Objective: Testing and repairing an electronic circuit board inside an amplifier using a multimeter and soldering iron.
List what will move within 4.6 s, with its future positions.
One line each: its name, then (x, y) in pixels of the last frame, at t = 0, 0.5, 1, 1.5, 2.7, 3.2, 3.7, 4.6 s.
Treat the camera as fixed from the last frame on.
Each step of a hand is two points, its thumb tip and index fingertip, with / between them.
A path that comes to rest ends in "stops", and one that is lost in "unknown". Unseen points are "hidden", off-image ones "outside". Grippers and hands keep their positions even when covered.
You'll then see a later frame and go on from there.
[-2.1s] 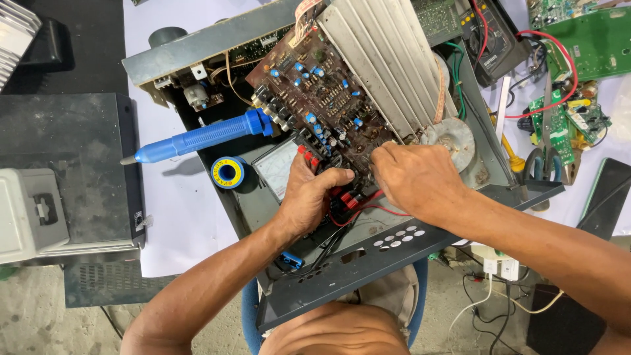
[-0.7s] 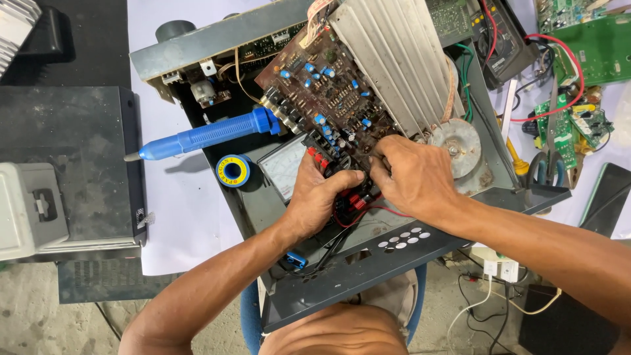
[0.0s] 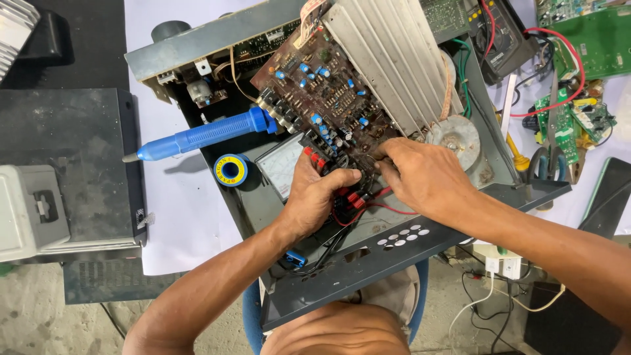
right hand: (382, 162)/(380, 154) (380, 157)/(380, 153) (377, 153)/(378, 154) (377, 153)/(377, 156) (381, 158)/(388, 164) (381, 158)/(380, 169) (387, 160)/(385, 169) (378, 156)/(382, 158)

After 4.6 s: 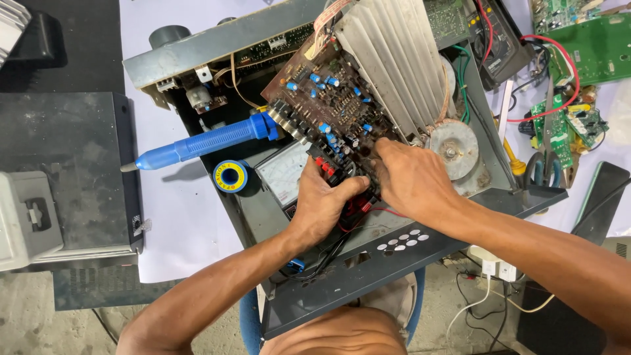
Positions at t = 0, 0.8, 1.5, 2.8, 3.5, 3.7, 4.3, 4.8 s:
left hand: (358, 181)/(340, 160) (361, 184)/(346, 160) (355, 184)/(338, 158) (355, 187)/(338, 161) (368, 179)/(349, 160) (372, 179)/(352, 157) (369, 181)/(353, 157) (365, 182)/(354, 167)
right hand: (378, 162)/(383, 164) (387, 163)/(378, 161) (402, 168)/(399, 163) (391, 165)/(393, 175) (383, 158)/(396, 165) (382, 159)/(390, 162) (382, 159)/(385, 160) (385, 160)/(389, 170)

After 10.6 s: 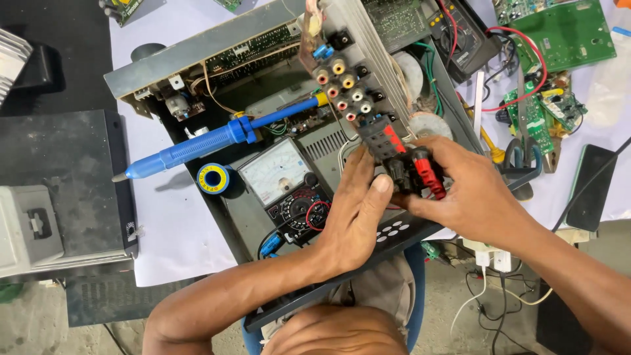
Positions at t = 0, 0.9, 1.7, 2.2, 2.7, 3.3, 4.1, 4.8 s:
amplifier circuit board with heatsink: (359, 94) (367, 118) (459, 83) (472, 75) (465, 79) (457, 85) (466, 86) (459, 88)
left hand: (383, 179)/(397, 138) (360, 149)/(315, 104) (420, 109)/(371, 45) (437, 96)/(391, 44) (426, 136)/(404, 66) (249, 185)/(244, 167) (243, 169)/(236, 157) (309, 239)/(311, 243)
right hand: (406, 202)/(409, 150) (436, 203)/(435, 171) (495, 190)/(462, 140) (482, 153)/(487, 123) (483, 144)/(509, 136) (484, 135)/(479, 123) (490, 138)/(494, 126) (486, 137)/(472, 121)

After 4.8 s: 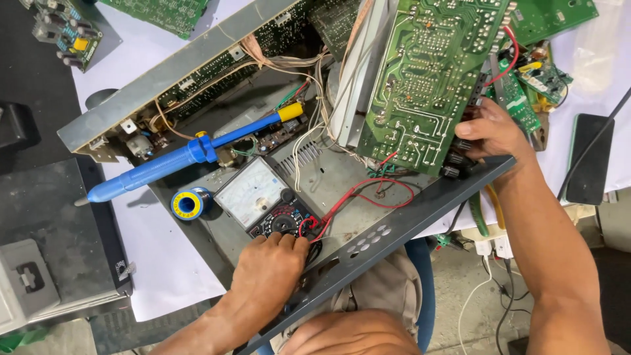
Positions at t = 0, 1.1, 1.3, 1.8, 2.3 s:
left hand: (293, 254)/(295, 259) (365, 169)/(369, 170) (367, 165)/(370, 166) (362, 163)/(366, 165) (353, 159)/(360, 163)
right hand: (460, 127)/(445, 110) (453, 129)/(457, 118) (453, 130)/(454, 117) (451, 127)/(453, 112) (450, 131)/(463, 134)

